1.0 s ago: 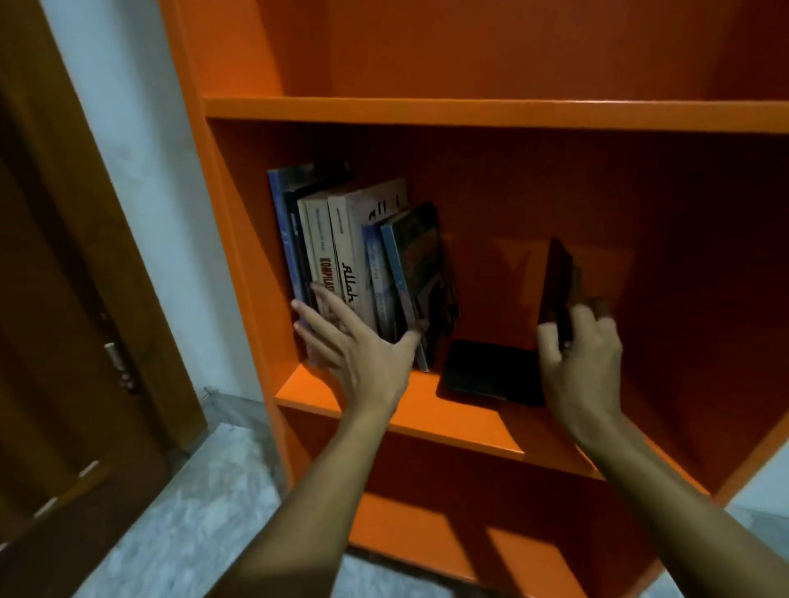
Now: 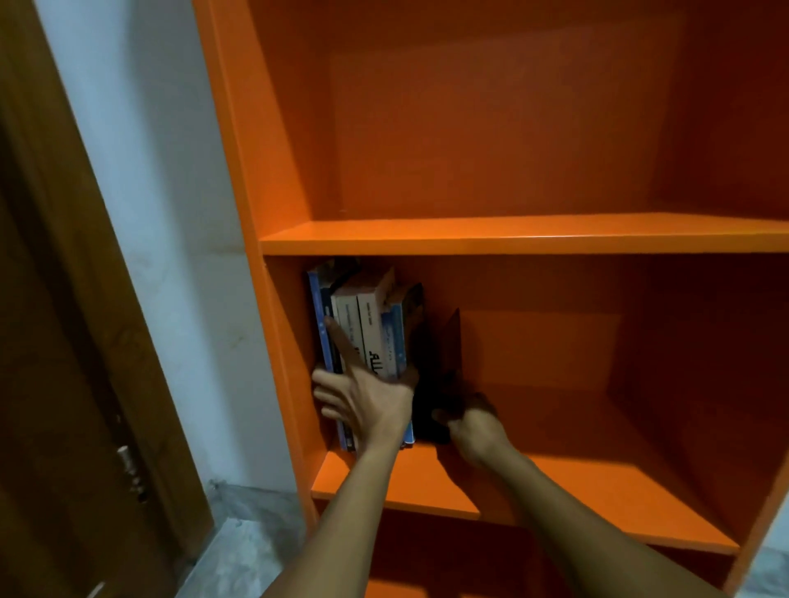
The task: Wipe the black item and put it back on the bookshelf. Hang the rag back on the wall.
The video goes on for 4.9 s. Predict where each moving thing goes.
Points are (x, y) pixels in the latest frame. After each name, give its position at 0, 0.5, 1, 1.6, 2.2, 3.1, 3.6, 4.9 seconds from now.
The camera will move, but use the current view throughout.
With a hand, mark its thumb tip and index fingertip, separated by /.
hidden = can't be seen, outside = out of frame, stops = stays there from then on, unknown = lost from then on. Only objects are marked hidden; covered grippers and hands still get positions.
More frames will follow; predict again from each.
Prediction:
black L-shaped bookend: (444, 380) (425, 379) (418, 379) (419, 383) (419, 383) (419, 383) (419, 383) hidden
left hand: (423, 359)/(322, 320) (394, 402)/(367, 334) (371, 399)/(367, 329) (378, 584)/(403, 558) outside outside/(499, 570) outside outside
right hand: (443, 417)/(453, 380) (435, 423)/(437, 407) (429, 419)/(428, 418) outside outside outside outside unknown

